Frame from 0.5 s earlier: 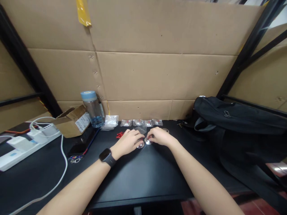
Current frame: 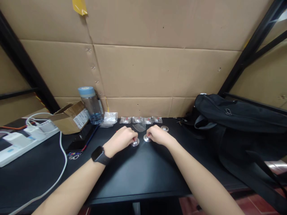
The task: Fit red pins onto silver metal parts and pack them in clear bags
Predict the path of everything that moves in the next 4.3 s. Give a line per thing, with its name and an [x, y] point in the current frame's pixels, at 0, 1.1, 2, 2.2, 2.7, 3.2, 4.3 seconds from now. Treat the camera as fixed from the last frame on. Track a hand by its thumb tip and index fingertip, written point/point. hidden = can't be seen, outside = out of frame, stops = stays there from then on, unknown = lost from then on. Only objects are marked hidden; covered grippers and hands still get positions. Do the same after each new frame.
silver metal disc with red pin: [135, 142] [137, 127] [138, 128] [138, 128] [144, 130] [148, 132] [149, 133]
silver metal disc with red pin: [147, 139] [140, 127] [139, 128] [139, 128] [145, 130] [149, 132] [150, 132]
left hand: [135, 139]/[135, 142] [136, 127]/[136, 127] [138, 129]/[138, 128] [137, 129]/[138, 128] [138, 135]/[141, 132] [141, 140]/[145, 136] [143, 146]/[147, 142]
right hand: [151, 136]/[148, 139] [141, 127]/[142, 126] [139, 130]/[137, 124] [137, 134]/[137, 124] [146, 135]/[141, 126] [149, 138]/[147, 131] [147, 140]/[147, 134]

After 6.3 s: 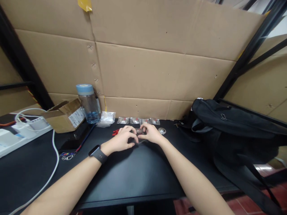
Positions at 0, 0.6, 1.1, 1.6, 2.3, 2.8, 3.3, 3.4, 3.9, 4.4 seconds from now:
silver metal disc with red pin: [140, 132] [138, 133] [139, 135] [140, 137] [139, 133] [133, 121] [129, 122] stops
silver metal disc with red pin: [141, 131] [139, 132] [140, 135] [141, 137] [140, 133] [134, 121] [130, 122] stops
small clear plastic bag: [139, 133] [138, 133] [139, 135] [140, 136] [138, 133] [132, 122] [129, 121] stops
small clear plastic bag: hidden hidden hidden hidden hidden hidden [105, 116] [105, 116] [148, 138] [147, 137]
left hand: [134, 144]/[138, 143] [133, 136]/[133, 137] [134, 134]/[135, 130] [139, 140]/[140, 135] [135, 134]/[134, 136] [103, 121]/[108, 116] [104, 119]/[106, 121] [104, 117]/[105, 118] [149, 151]/[154, 143] [120, 130]/[119, 132]
right hand: [140, 136]/[141, 130] [142, 135]/[142, 136] [146, 136]/[142, 129] [144, 141]/[137, 133] [140, 138]/[139, 131] [135, 125]/[134, 120] [143, 123]/[142, 120] [150, 125]/[149, 121] [162, 134]/[158, 130] [161, 130]/[159, 127]

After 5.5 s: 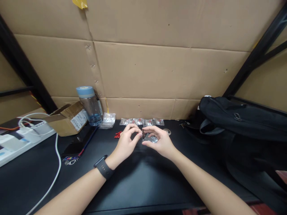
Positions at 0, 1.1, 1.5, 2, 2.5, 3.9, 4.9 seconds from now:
silver metal disc: [143, 135] [142, 135] [143, 135] [144, 139] [135, 138] stops
silver metal disc: [167, 131] [167, 131] [167, 131] [167, 131] [165, 131] [150, 127] [143, 134]
small red pin: hidden hidden hidden hidden hidden [129, 125] [140, 135]
left hand: [141, 133]/[142, 134] [142, 135]/[143, 136] [143, 134]/[144, 135] [144, 137]/[144, 138] [130, 129]/[132, 127] [130, 127]/[131, 125] [141, 136]/[144, 137]
right hand: [143, 144]/[144, 129] [142, 144]/[144, 132] [147, 137]/[145, 137] [148, 136]/[146, 137] [166, 135]/[163, 130] [151, 133]/[150, 124] [143, 142]/[146, 133]

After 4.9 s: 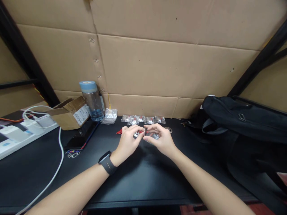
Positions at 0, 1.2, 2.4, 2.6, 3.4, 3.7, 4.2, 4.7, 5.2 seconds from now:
small clear plastic bag: [153, 137] [153, 137] [153, 137] [153, 137] [153, 137] [153, 137] [153, 137] [153, 137] [156, 142]
silver metal disc: [136, 135] [136, 135] [138, 133] [137, 130] [142, 126] [144, 126] [146, 128] [145, 130] [151, 127]
silver metal disc: [145, 131] [143, 132] [161, 132] [161, 132] [151, 126] [150, 127] [147, 128] [147, 130] [151, 127]
small red pin: hidden hidden hidden hidden [139, 126] [141, 126] [140, 127] [142, 129] [148, 129]
small red pin: [142, 131] [148, 131] [162, 130] [162, 130] [155, 126] [154, 127] [150, 128] [153, 128] [155, 129]
left hand: [143, 132]/[145, 134] [148, 135]/[148, 129] [137, 129]/[136, 133] [135, 126]/[137, 128] [139, 125]/[140, 127] [141, 126]/[142, 128] [142, 128]/[144, 130] [143, 130]/[144, 131] [147, 141]/[149, 139]
right hand: [144, 139]/[148, 130] [153, 131]/[150, 131] [163, 131]/[163, 134] [164, 130]/[164, 133] [155, 126]/[153, 127] [153, 127]/[152, 128] [149, 131]/[148, 131] [149, 130]/[146, 125] [151, 133]/[152, 124]

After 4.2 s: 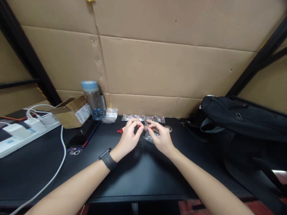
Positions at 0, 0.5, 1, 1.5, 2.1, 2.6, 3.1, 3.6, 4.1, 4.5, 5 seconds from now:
small clear plastic bag: [150, 137] [150, 137] [156, 140] [167, 141] [143, 130] [142, 130] [142, 131] [144, 133] [144, 130] [144, 129] [146, 134]
silver metal disc: [146, 127] [145, 129] [150, 126] [154, 125] [153, 133] [151, 135] [147, 136] [145, 133] [145, 127] [144, 129] [146, 133]
silver metal disc: [147, 127] [146, 129] [151, 126] [156, 124] [154, 133] [152, 135] [148, 135] [146, 132] [146, 127] [145, 129] [147, 133]
small red pin: [140, 126] [142, 128] [148, 128] [152, 127] hidden hidden hidden hidden hidden hidden hidden
small red pin: [150, 127] [153, 127] [155, 127] [160, 126] [158, 130] [153, 134] [150, 135] [146, 131] [146, 126] [147, 129] [147, 133]
left hand: [142, 127]/[144, 128] [143, 128]/[144, 130] [147, 139]/[149, 138] [158, 156]/[165, 146] [146, 147]/[151, 143] [145, 147]/[150, 142] [144, 148]/[149, 143] [141, 147]/[149, 143] [137, 137]/[142, 130] [142, 133]/[144, 130] [145, 137]/[142, 137]
right hand: [149, 130]/[148, 130] [148, 128]/[146, 124] [151, 132]/[152, 123] [155, 131]/[157, 122] [155, 139]/[153, 132] [150, 139]/[151, 136] [151, 138]/[148, 137] [146, 133]/[150, 129] [152, 130]/[149, 130] [146, 133]/[145, 133] [151, 135]/[149, 131]

